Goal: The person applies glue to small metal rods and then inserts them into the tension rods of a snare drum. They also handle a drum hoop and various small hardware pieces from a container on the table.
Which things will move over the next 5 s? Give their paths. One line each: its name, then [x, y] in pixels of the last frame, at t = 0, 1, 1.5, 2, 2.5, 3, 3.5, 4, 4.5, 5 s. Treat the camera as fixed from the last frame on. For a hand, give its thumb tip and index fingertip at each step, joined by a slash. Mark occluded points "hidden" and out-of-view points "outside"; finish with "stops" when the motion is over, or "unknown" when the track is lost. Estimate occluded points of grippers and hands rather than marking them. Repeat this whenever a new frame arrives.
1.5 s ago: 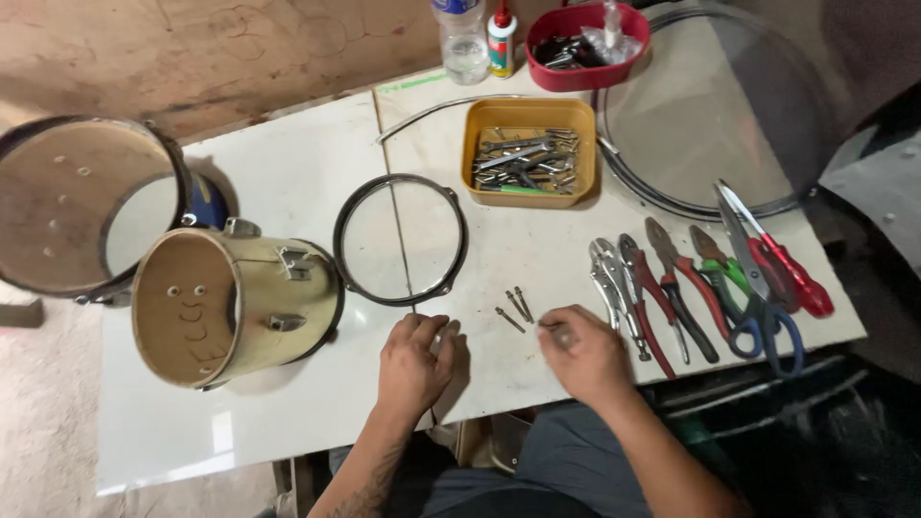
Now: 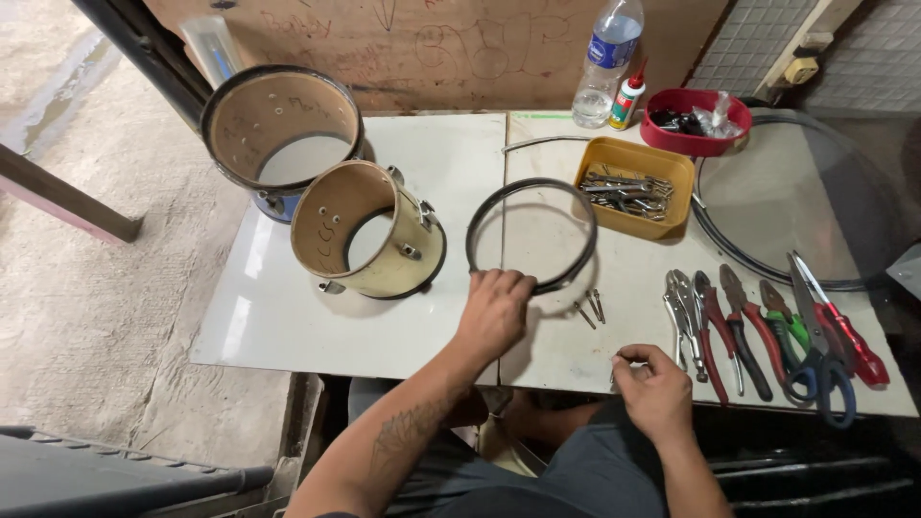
black drum hoop with clear head: [531, 236] [343, 218] [353, 221] [410, 244] [411, 236] [452, 233] stops
cream drum shell: [367, 230] [367, 230] [375, 234] [428, 241] [427, 239] [465, 249] [469, 256] stops
metal tension rod: [627, 363] [599, 350] [607, 347] [568, 317] hidden hidden hidden [539, 301] [522, 272] [492, 286]
left hand: [516, 300]/[532, 283] [370, 285]/[369, 261] [292, 239]/[293, 227] [340, 245]/[342, 241] [346, 252]/[358, 256] [390, 221]/[387, 213] [398, 252]/[395, 231] [410, 252]/[395, 230] [457, 315]/[456, 295] [456, 315]/[457, 295]
right hand: [618, 360]/[620, 360] [587, 348]/[591, 345] [596, 347]/[599, 344] [560, 325]/[559, 310] [504, 288]/[496, 249] [517, 349]/[514, 309] [534, 343]/[530, 299] [550, 302]/[548, 285] [529, 277]/[519, 265] [499, 279]/[486, 268]

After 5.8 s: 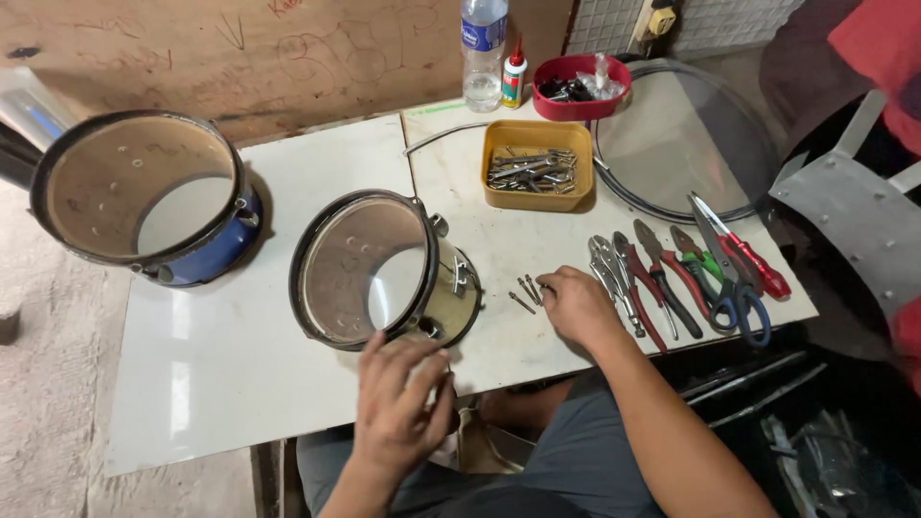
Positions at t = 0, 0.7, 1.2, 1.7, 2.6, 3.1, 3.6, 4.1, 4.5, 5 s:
small glue bottle with red nozzle: [512, 79] [512, 79] [516, 72] [519, 76] [241, 196] outside [419, 437] [463, 380] [465, 372] [464, 371]
metal tension rod: [544, 286] [571, 299] [603, 328] [631, 344] [525, 380] [477, 395] [522, 359] [523, 341] [513, 341] [512, 343]
left hand: [451, 372]/[447, 354] [577, 182]/[569, 158] [536, 77]/[508, 67] [519, 81]/[511, 73] [259, 210]/[200, 164] outside/[198, 516] [432, 463]/[414, 420] [466, 397]/[458, 368] [465, 389]/[461, 359] [465, 390]/[462, 359]
right hand: [546, 291]/[540, 279] [575, 305]/[574, 295] [612, 335]/[611, 329] [645, 352]/[641, 348] [540, 383]/[538, 377] [489, 390]/[491, 378] [537, 359]/[541, 350] [541, 345]/[544, 335] [533, 344]/[534, 334] [531, 346]/[531, 336]

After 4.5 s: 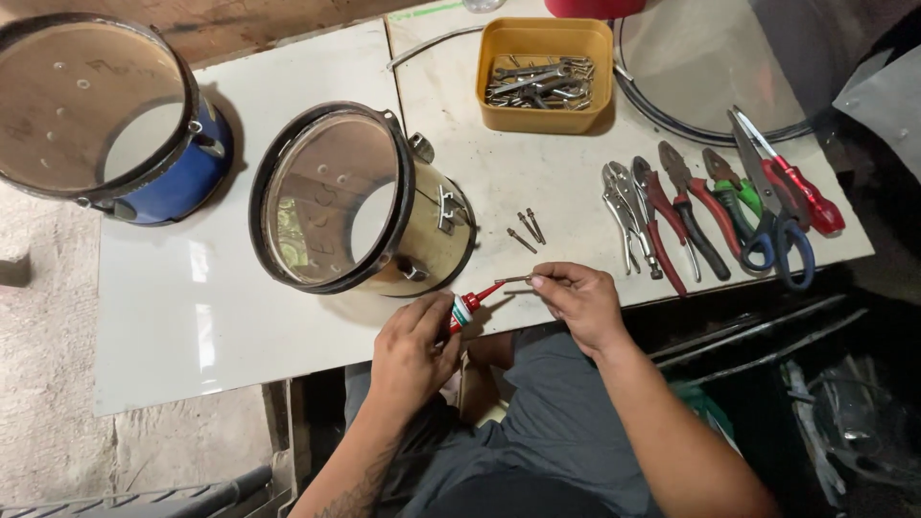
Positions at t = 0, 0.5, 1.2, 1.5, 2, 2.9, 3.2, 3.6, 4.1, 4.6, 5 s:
small glue bottle with red nozzle: [459, 312] [461, 310] [463, 306] [464, 305] [462, 304] [427, 335] [422, 336] [445, 316] [465, 308] stops
metal tension rod: [521, 240] [521, 240] [521, 240] [521, 240] [521, 240] [521, 240] [521, 251] [522, 269] [521, 278] stops
left hand: [458, 330]/[453, 298] [458, 331]/[453, 299] [455, 323]/[456, 295] [453, 322]/[455, 292] [450, 320]/[452, 292] [438, 351]/[425, 316] [441, 349]/[422, 313] [449, 334]/[442, 302] [461, 330]/[461, 294] stops
right hand: [536, 282]/[538, 272] [534, 285]/[535, 274] [534, 283]/[534, 273] [533, 284]/[532, 273] [533, 284]/[532, 273] [525, 257]/[529, 246] [500, 232]/[512, 235] [541, 271]/[544, 256] [538, 282]/[540, 267] stops

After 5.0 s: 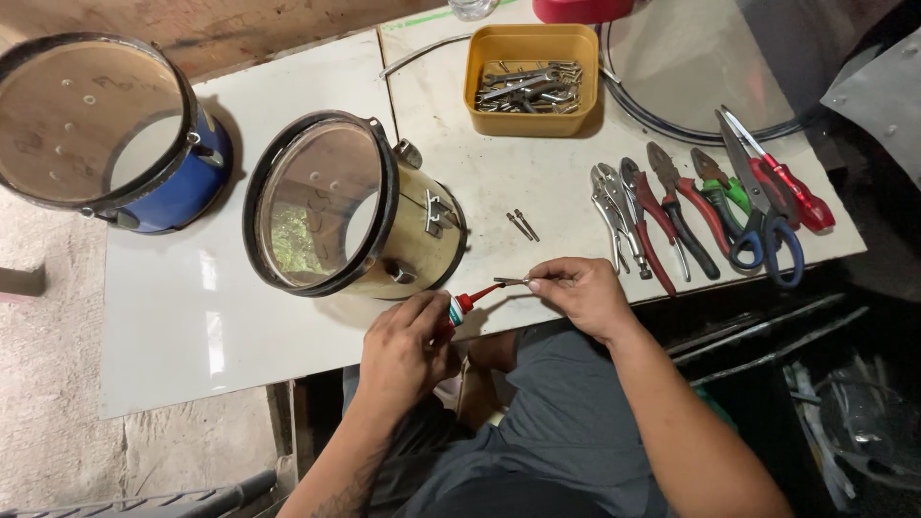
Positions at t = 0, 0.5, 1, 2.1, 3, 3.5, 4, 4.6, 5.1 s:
small glue bottle with red nozzle: [455, 309] [436, 311] [425, 323] [446, 312] [447, 310] [440, 310] [429, 317] stops
metal tension rod: [518, 226] [518, 226] [518, 226] [511, 275] [506, 276] [504, 276] [513, 268] [508, 260] [508, 260]
metal tension rod: [527, 224] [527, 224] [527, 224] [527, 224] [527, 224] [527, 224] [527, 224] [520, 214] [502, 228]
left hand: [450, 331]/[448, 299] [439, 335]/[426, 297] [434, 342]/[418, 307] [447, 335]/[440, 297] [445, 333]/[443, 298] [438, 334]/[434, 300] [434, 338]/[420, 300] stops
right hand: [530, 286]/[533, 271] [529, 280]/[530, 266] [534, 278]/[531, 265] [524, 269]/[524, 255] [512, 275]/[514, 262] [515, 275]/[517, 261] [525, 265]/[528, 250] [516, 222]/[521, 212] [513, 236]/[516, 225]

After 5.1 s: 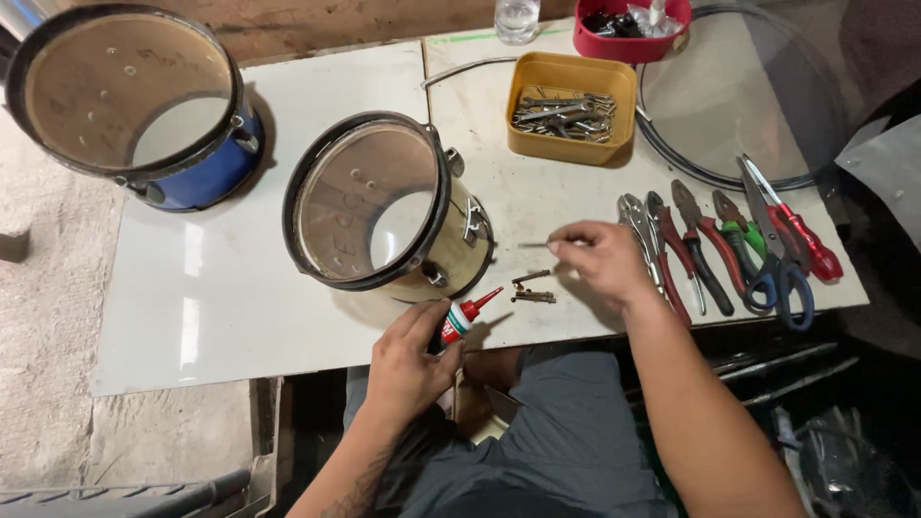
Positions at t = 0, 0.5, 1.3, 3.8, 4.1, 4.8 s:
small glue bottle with red nozzle: [458, 319] [480, 311] [475, 316] outside [481, 6] [481, 6]
metal tension rod: [537, 245] [534, 290] [536, 292] hidden hidden hidden
left hand: [460, 341]/[451, 306] [474, 331]/[474, 298] [465, 336]/[468, 305] [482, 35]/[467, 19] [529, 47]/[527, 30] [537, 244]/[533, 237]
right hand: [548, 253]/[549, 243] [546, 294]/[548, 279] [549, 296]/[549, 282] unknown

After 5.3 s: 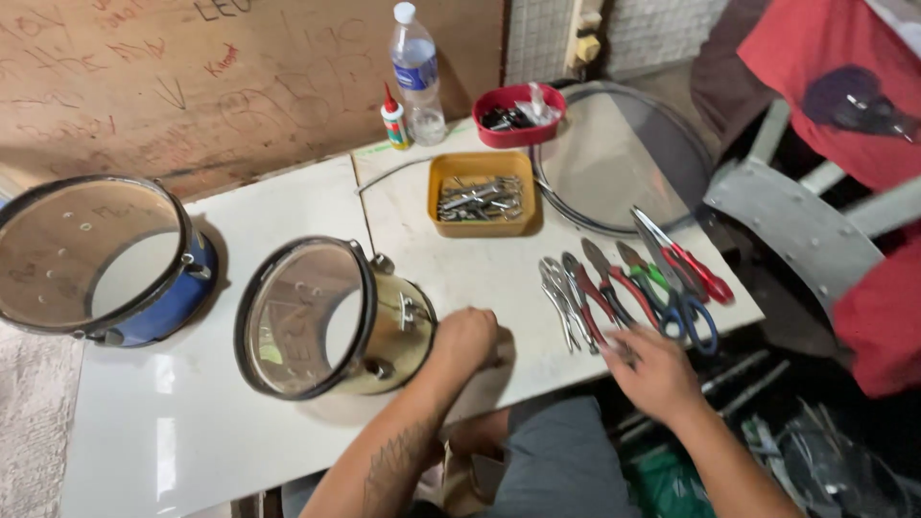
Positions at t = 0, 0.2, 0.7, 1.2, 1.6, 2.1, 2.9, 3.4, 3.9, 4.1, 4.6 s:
metal tension rod: hidden hidden hidden hidden hidden [307, 385] [405, 345] [402, 342] [418, 368] [423, 376] [419, 376]
yellow plastic container of hardware: [481, 194] [481, 194] [481, 194] [481, 194] [481, 194] [481, 194] [481, 194] [481, 194] [479, 194] [478, 223] [479, 235]
small metal drum key: [626, 354] [556, 251] [549, 257] [541, 264] [535, 269] [526, 333] hidden hidden hidden hidden hidden
left hand: [485, 327]/[483, 333] [485, 331]/[484, 339] [493, 351]/[488, 356] [495, 347]/[497, 348] [439, 352]/[433, 339] [317, 374]/[312, 364] [406, 354]/[409, 358] [401, 351]/[402, 352] [417, 379]/[422, 381] [425, 389]/[426, 391] [419, 388]/[421, 391]
right hand: [602, 353]/[606, 338] [538, 247]/[537, 240] [514, 199]/[508, 203] [515, 202]/[505, 204] [511, 268]/[512, 257] [507, 340]/[505, 326] [501, 203]/[485, 202] [466, 213]/[459, 202] [482, 230]/[485, 221] [470, 258]/[472, 249] [485, 219]/[472, 207]

